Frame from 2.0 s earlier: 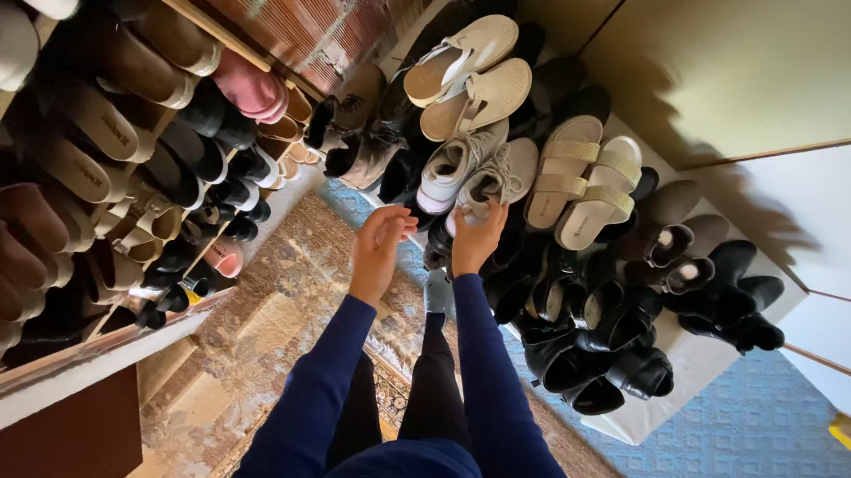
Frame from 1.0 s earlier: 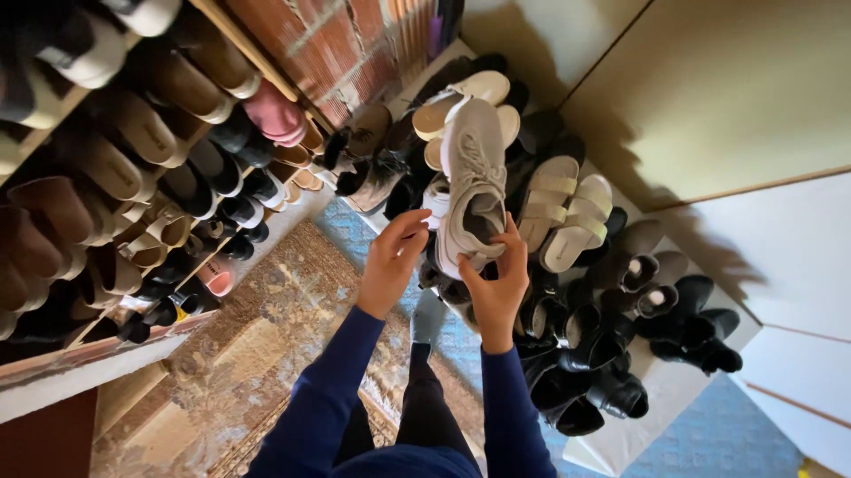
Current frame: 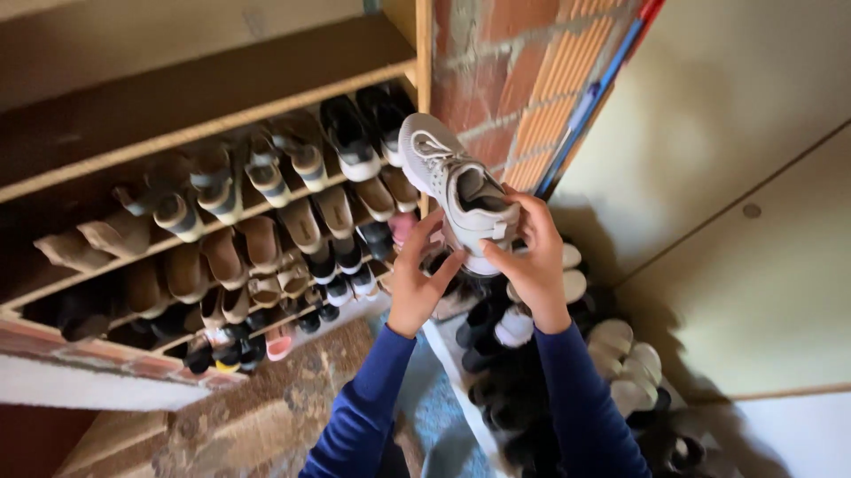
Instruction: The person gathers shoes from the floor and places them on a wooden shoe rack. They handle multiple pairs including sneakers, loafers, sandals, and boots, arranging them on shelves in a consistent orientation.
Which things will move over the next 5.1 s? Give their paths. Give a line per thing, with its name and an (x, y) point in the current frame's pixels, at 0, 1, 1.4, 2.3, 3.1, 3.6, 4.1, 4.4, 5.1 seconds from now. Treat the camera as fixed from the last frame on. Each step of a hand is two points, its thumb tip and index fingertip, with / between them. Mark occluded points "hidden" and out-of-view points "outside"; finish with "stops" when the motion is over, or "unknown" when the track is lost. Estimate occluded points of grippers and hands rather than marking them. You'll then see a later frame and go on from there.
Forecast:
light grey sneaker: (459, 193) (374, 27) (377, 18) (386, 21) stops
light grey sneaker: (516, 324) (516, 324) (516, 324) (516, 324) (516, 324) (516, 324) (516, 324) (561, 316) (566, 327)
left hand: (463, 252)/(444, 212) (393, 113)/(380, 74) (398, 105)/(382, 68) (403, 100)/(392, 65) (439, 160)/(439, 135) (514, 269)/(519, 252) (547, 302)/(550, 289) (553, 298)/(553, 287) (547, 303)/(547, 293)
right hand: (478, 244)/(505, 199) (398, 71)/(419, 28) (391, 64)/(426, 17) (410, 78)/(437, 47) (467, 160)/(480, 142) (550, 284)/(561, 273) (553, 320)/(576, 318) (547, 310)/(580, 322) (555, 325)/(591, 323)

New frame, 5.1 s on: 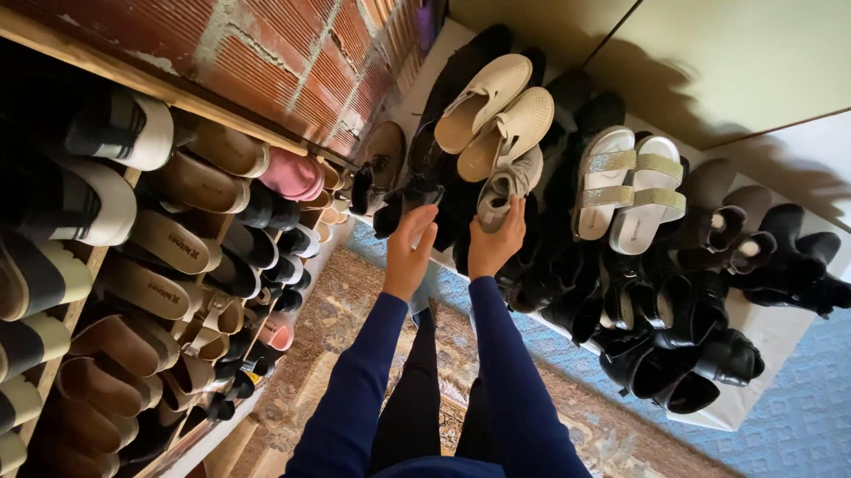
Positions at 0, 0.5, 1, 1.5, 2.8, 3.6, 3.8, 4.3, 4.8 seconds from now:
light grey sneaker: (507, 190) (507, 204) (477, 230) (358, 252) outside outside outside outside outside
left hand: (436, 224)/(434, 205) (438, 229)/(437, 207) (406, 262)/(404, 235) (341, 286)/(331, 261) outside outside outside outside (119, 285)/(82, 265)
right hand: (479, 217)/(518, 192) (485, 239)/(519, 212) (461, 272)/(502, 244) (359, 328)/(393, 283) outside outside outside outside (178, 247)/(160, 232)

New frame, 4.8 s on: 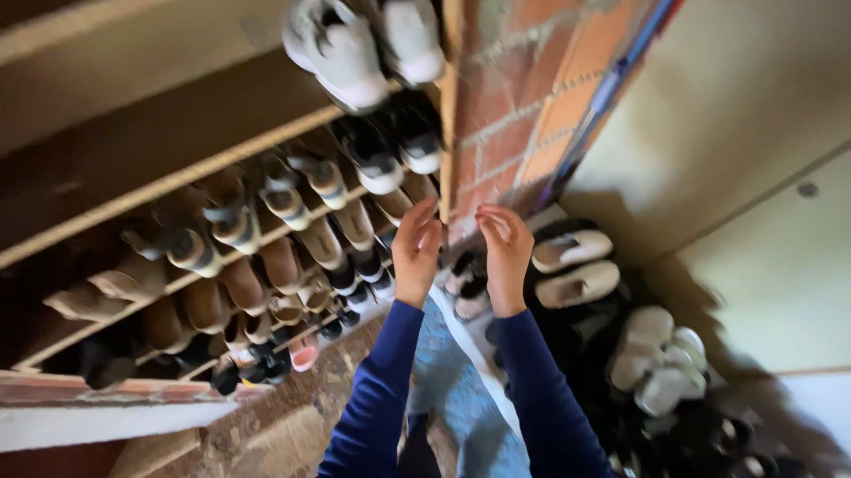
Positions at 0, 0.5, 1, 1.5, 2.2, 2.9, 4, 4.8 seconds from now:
cream clog: (578, 284) (578, 284) (578, 284) (615, 273) (626, 274) (620, 249) (389, 174) (254, 80)
left hand: (437, 224)/(432, 201) (517, 285)/(522, 269) (576, 283)/(573, 271) (574, 282)/(570, 268) (588, 287)/(584, 274) (580, 292)/(575, 267) (414, 246)/(374, 209) (319, 174)/(280, 142)
right hand: (479, 222)/(483, 208) (572, 304)/(574, 296) (621, 315)/(625, 309) (600, 310)/(609, 307) (604, 301)/(619, 296) (602, 298)/(626, 277) (429, 233)/(442, 192) (294, 112)/(306, 93)

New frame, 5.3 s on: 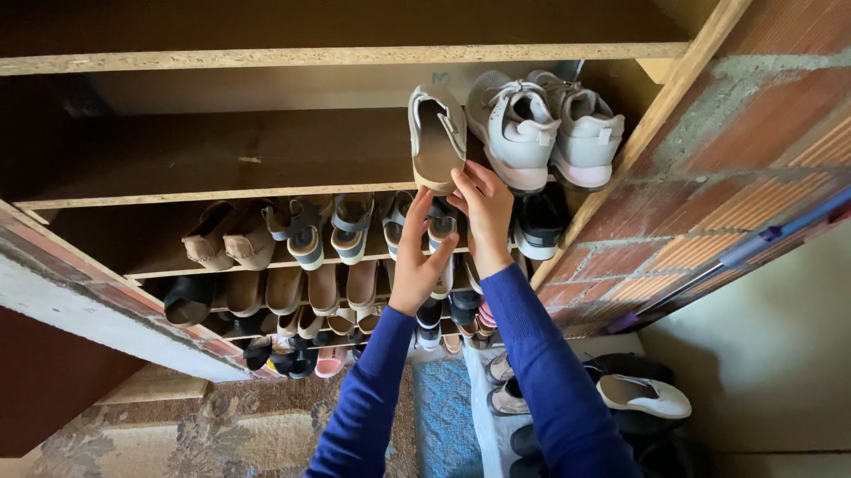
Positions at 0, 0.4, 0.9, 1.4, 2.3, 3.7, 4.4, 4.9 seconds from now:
cream clog: (644, 397) (644, 397) (644, 397) (644, 397) (644, 397) (695, 408) (641, 378) (565, 330)
left hand: (457, 236)/(432, 189) (466, 234)/(444, 188) (472, 236)/(453, 194) (520, 288)/(521, 259) (633, 390)/(637, 378) (660, 403)/(658, 392) (596, 384)/(601, 362) (531, 366)/(530, 344)
right hand: (453, 167)/(468, 159) (456, 176)/(474, 165) (478, 189)/(485, 178) (553, 288)/(557, 278) (647, 433)/(648, 427) (662, 437)/(672, 437) (640, 449)/(649, 434) (585, 410)/(591, 390)

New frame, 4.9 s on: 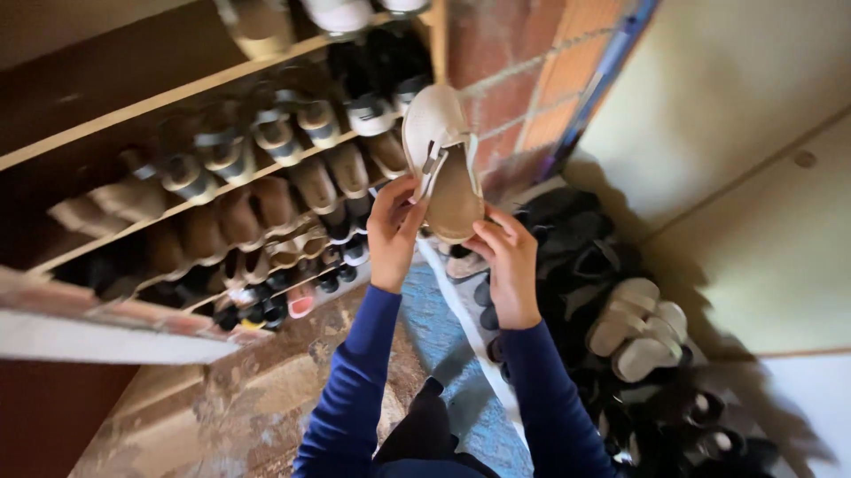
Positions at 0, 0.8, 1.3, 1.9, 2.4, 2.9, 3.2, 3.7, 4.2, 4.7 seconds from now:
cream clog: (443, 162) (223, 86) (211, 34) (207, 29) (206, 30) (208, 19) (208, 19) (208, 19) hidden hidden
left hand: (423, 202)/(415, 183) (231, 167)/(204, 147) (216, 121)/(193, 90) (233, 115)/(210, 83) (238, 115)/(210, 80) (232, 117)/(222, 87) (277, 140)/(279, 122) (392, 226)/(402, 210) (528, 286)/(537, 276) (647, 313)/(651, 307)
right hand: (478, 221)/(484, 207) (276, 136)/(287, 122) (248, 65)/(265, 65) (242, 52)/(262, 59) (242, 60)/(265, 65) (290, 94)/(295, 93) (325, 136)/(325, 134) (433, 238)/(432, 231) (570, 323)/(570, 314) (677, 356)/(678, 349)

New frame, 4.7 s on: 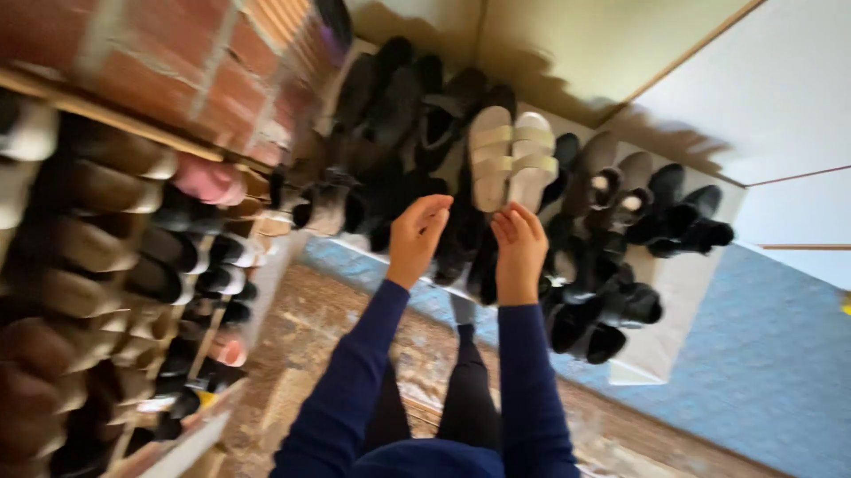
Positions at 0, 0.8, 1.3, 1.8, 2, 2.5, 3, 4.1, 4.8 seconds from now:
two-strap glitter sandal: (531, 162) (506, 160) (513, 159) (487, 150) (449, 152) (308, 226) (133, 322) outside outside
left hand: (445, 211)/(448, 198) (473, 179)/(474, 169) (466, 178)/(468, 169) (449, 183)/(449, 170) (418, 194)/(414, 177) (293, 277)/(269, 255) (122, 380)/(81, 373) outside outside
right hand: (512, 216)/(511, 206) (499, 201)/(513, 203) (507, 202)/(517, 201) (490, 206)/(503, 199) (464, 214)/(475, 201) (358, 281)/(369, 260) (189, 356)/(207, 325) outside outside

